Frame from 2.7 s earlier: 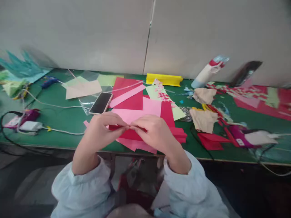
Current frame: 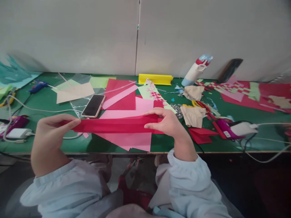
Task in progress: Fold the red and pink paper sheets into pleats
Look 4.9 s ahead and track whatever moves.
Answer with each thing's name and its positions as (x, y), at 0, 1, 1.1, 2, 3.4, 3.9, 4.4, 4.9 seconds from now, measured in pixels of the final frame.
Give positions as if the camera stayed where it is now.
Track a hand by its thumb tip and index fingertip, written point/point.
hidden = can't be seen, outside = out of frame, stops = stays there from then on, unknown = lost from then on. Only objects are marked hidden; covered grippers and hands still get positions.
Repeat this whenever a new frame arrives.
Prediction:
pleated red paper sheet: (116, 125) (119, 126) (119, 126) (119, 125) (122, 127) (124, 125) (123, 125) (121, 132)
left hand: (82, 120)/(78, 121) (89, 121)/(85, 121) (90, 121)/(86, 121) (91, 120)/(87, 121) (103, 124)/(101, 124) (93, 123)/(91, 122) (96, 122)/(93, 122) (114, 128)/(113, 129)
right hand: (143, 127)/(143, 116) (139, 122)/(139, 123) (139, 122)/(139, 124) (156, 116)/(156, 119) (136, 121)/(136, 124) (157, 115)/(156, 118) (154, 116)/(154, 120) (118, 128)/(120, 129)

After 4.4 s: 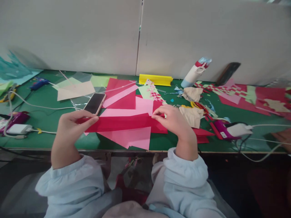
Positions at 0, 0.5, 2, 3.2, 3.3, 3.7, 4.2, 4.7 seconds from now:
pleated red paper sheet: (124, 123) (121, 129) (127, 120) (130, 123) (130, 123) (128, 128) (127, 131) (127, 126)
left hand: (97, 119)/(94, 119) (115, 125)/(114, 127) (100, 112)/(93, 101) (108, 117)/(105, 116) stops
right hand: (153, 115)/(154, 119) (118, 125)/(120, 127) (156, 111)/(154, 107) (129, 119)/(128, 112) (129, 118)/(128, 110) (122, 123)/(121, 113) (127, 119)/(118, 119) (119, 128)/(120, 114)

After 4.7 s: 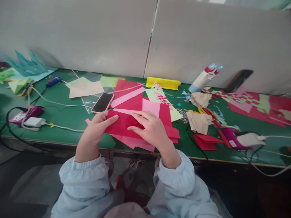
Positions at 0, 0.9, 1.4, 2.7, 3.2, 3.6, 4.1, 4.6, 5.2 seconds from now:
pleated red paper sheet: (135, 126) (136, 129) (135, 131) (127, 116) (134, 126) (135, 127) (138, 125) (136, 124) (134, 124)
left hand: (120, 116)/(120, 117) (118, 115)/(113, 117) (119, 119)/(117, 119) (91, 104)/(86, 106) (117, 120)/(116, 115) (120, 122)/(114, 100) (119, 117)/(119, 117) (108, 111)/(117, 113) (113, 116)/(113, 115)
right hand: (128, 127)/(129, 114) (130, 124)/(129, 116) (131, 124)/(128, 124) (171, 112)/(169, 114) (136, 125)/(133, 125) (134, 128)/(135, 122) (141, 118)/(138, 118) (137, 120)/(134, 122) (138, 124)/(134, 123)

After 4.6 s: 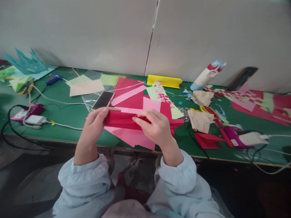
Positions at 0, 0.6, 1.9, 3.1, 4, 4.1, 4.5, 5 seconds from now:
pleated red paper sheet: (136, 122) (135, 122) (130, 124) (137, 115) (139, 112) stops
left hand: (109, 109)/(117, 111) (113, 114)/(113, 113) (126, 125)/(127, 123) (104, 113)/(103, 109) (104, 113)/(103, 110) (104, 113)/(103, 110) (108, 113)/(106, 109) (110, 111)/(107, 109)
right hand: (138, 118)/(135, 120) (138, 122)/(135, 121) (131, 125)/(132, 125) (173, 107)/(174, 109) (174, 110)/(174, 112) (174, 112)/(175, 112) stops

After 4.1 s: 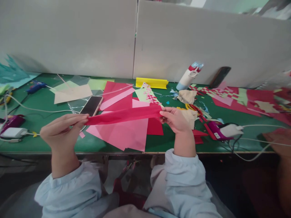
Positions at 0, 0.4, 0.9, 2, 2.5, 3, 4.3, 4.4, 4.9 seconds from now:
pleated red paper sheet: (124, 115) (125, 115) (125, 116) (121, 123) (118, 126) (118, 126) (115, 127) (115, 126) (116, 124)
left hand: (88, 119)/(85, 116) (92, 119)/(89, 116) (95, 117)/(92, 115) (102, 123)/(101, 121) (109, 126)/(110, 125) (106, 124)/(104, 124) (90, 121)/(87, 120) (87, 120)/(84, 119) (77, 121)/(74, 119)
right hand: (158, 113)/(160, 113) (159, 112)/(162, 115) (158, 112)/(161, 114) (127, 125)/(127, 122) (122, 125)/(123, 127) (126, 123)/(126, 127) (138, 124)/(138, 126) (140, 123)/(141, 125) (147, 120)/(149, 116)

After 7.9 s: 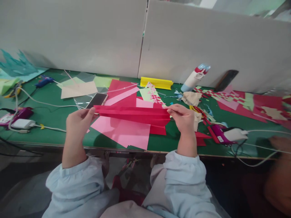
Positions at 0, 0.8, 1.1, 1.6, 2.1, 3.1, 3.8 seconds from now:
pleated red paper sheet: (132, 114) (130, 111) (134, 112) (139, 111) (138, 115) (132, 126) (128, 117)
right hand: (167, 109)/(165, 108) (162, 112)/(160, 114) (137, 120)/(135, 117) (126, 122)/(125, 112) (124, 126)/(121, 118) (133, 123)/(134, 126) (167, 117)/(167, 120)

